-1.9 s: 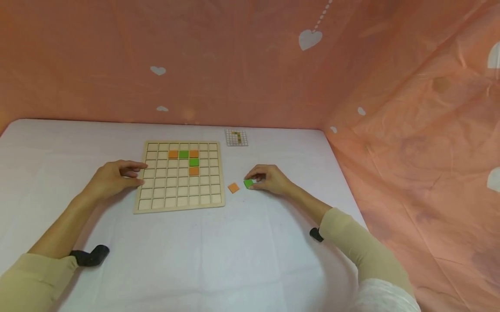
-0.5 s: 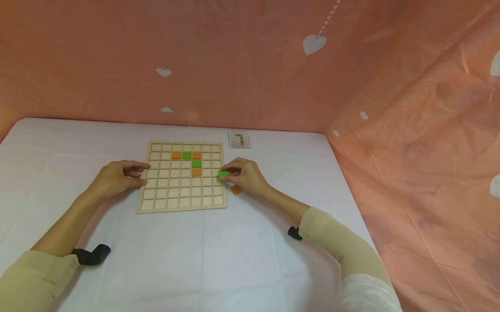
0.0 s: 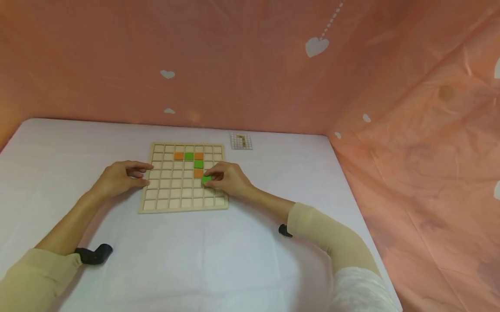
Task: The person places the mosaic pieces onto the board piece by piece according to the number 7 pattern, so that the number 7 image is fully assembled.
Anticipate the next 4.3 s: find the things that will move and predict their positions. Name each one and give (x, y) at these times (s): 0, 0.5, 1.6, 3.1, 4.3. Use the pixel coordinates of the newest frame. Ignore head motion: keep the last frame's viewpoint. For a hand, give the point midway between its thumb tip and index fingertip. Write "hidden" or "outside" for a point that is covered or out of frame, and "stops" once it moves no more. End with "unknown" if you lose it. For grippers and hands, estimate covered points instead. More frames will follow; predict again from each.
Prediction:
orange square mosaic tile: hidden hidden hidden (236, 191) (208, 188)
right hand: (202, 181) (195, 183) (204, 181) (232, 192) (205, 189)

